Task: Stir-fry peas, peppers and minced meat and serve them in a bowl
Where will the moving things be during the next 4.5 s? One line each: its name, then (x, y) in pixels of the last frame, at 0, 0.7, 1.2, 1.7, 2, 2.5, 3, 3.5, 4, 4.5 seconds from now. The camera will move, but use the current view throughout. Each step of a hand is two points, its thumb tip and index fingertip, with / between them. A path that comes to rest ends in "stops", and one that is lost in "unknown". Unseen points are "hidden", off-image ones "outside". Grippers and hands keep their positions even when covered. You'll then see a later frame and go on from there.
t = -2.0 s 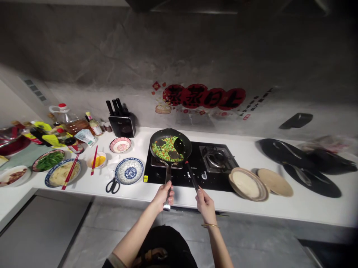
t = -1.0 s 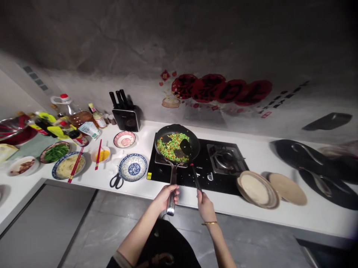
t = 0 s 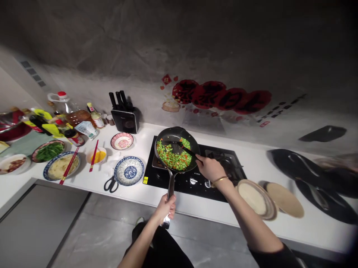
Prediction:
black frying pan: (177, 151) (173, 150) (173, 150) (174, 150) (173, 150) (173, 149) (165, 148) (112, 153) (103, 154) (110, 153)
black spatula: (189, 151) (181, 148) (192, 147) (190, 147) (187, 155) (203, 157) (191, 165) (142, 181) (121, 183) (125, 185)
left hand: (175, 193)/(170, 198) (175, 192)/(169, 197) (175, 192)/(170, 198) (175, 190)/(170, 197) (174, 189)/(171, 196) (173, 187)/(172, 193) (169, 202)/(165, 203) (117, 220)/(114, 222) (96, 222)/(97, 223) (98, 219)/(97, 221)
right hand: (196, 161)/(194, 156) (185, 154)/(183, 149) (198, 153)/(195, 147) (197, 153)/(194, 149) (193, 161)/(191, 158) (207, 160)/(206, 161) (202, 198)/(194, 195) (139, 215)/(137, 211) (104, 224)/(104, 218) (106, 219)/(107, 214)

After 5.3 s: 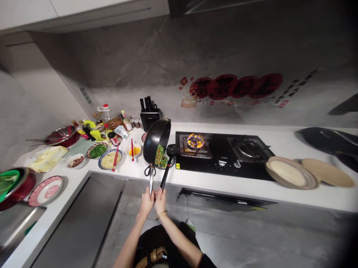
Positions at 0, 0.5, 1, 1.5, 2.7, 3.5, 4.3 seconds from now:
black frying pan: (157, 144) (158, 142) (157, 141) (154, 140) (158, 137) (155, 137) (150, 132)
black spatula: (168, 167) (170, 163) (180, 164) (179, 156) (181, 158) (174, 159) (190, 165)
left hand: (154, 191)/(154, 192) (154, 190)/(153, 189) (152, 188)/(152, 186) (152, 188)/(152, 187) (152, 186)/(151, 184) (150, 185)/(150, 183) (150, 182)/(149, 183)
right hand: (161, 188)/(158, 189) (170, 181)/(168, 180) (190, 172)/(190, 167) (190, 162)/(188, 155) (195, 166)/(193, 159) (185, 171)/(186, 163) (205, 183)/(203, 179)

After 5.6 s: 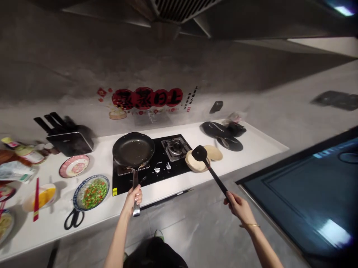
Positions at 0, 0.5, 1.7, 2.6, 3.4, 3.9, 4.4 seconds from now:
black spatula: (211, 170) (212, 171) (210, 162) (147, 162) (58, 188) outside (79, 189)
left hand: (142, 185)/(137, 192) (140, 184)/(143, 184) (140, 188)/(141, 187) (83, 235)/(93, 229) outside outside outside
right hand: (225, 191)/(224, 201) (227, 184)/(226, 192) (227, 176)/(222, 179) (156, 179)/(155, 179) unknown

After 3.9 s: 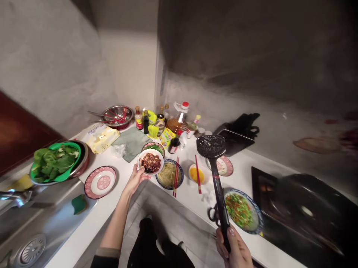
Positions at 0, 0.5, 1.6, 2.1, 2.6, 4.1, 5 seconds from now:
black spatula: (217, 182) outside outside outside outside outside outside
small white bowl for minced meat: (150, 162) (295, 236) outside outside outside outside outside
left hand: (144, 168)/(142, 164) (230, 205)/(220, 192) (305, 238)/(284, 224) outside/(332, 213) outside outside outside/(357, 185)
right hand: (226, 227)/(218, 222) outside outside unknown

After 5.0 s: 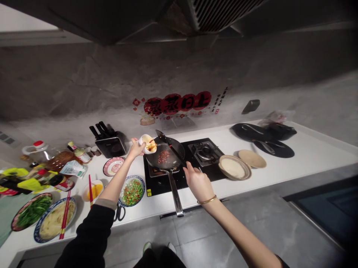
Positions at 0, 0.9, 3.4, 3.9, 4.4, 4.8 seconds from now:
black spatula: (173, 149) (158, 155) outside (42, 199) (172, 157) (177, 156)
small white bowl for minced meat: (148, 144) (144, 148) outside outside stops
left hand: (146, 142)/(138, 140) (136, 145)/(136, 147) outside (40, 248)/(51, 245) (176, 210)/(176, 209) (177, 216)/(175, 213)
right hand: (184, 169)/(187, 163) (180, 174)/(176, 171) outside/(11, 254) (45, 222)/(58, 218) (184, 164)/(183, 160) (191, 160)/(187, 157)

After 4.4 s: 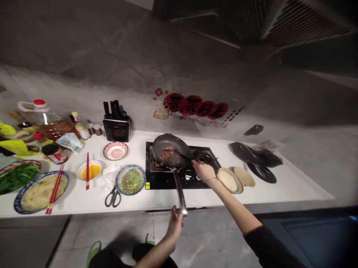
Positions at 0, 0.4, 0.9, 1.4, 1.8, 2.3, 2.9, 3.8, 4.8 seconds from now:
black frying pan: (171, 152) (173, 152) (177, 154) (177, 154) (178, 153) (181, 154) (180, 155) (175, 155) (176, 154)
black spatula: (185, 157) (189, 157) (187, 156) (188, 149) (204, 162) (207, 158) (207, 163) (186, 160) (184, 153)
left hand: (181, 209)/(177, 207) (181, 215)/(175, 211) (181, 221)/(175, 214) (185, 225)/(181, 218) (185, 209)/(180, 206) (187, 204)/(183, 207) (191, 193)/(188, 201) (187, 195)/(182, 197) (187, 196)/(183, 200)
right hand: (197, 166)/(195, 162) (203, 164)/(199, 160) (200, 162)/(196, 159) (193, 155)/(190, 151) (214, 163)/(208, 161) (215, 162)/(208, 161) (217, 163)/(211, 164) (192, 165)/(189, 164) (193, 158)/(188, 156)

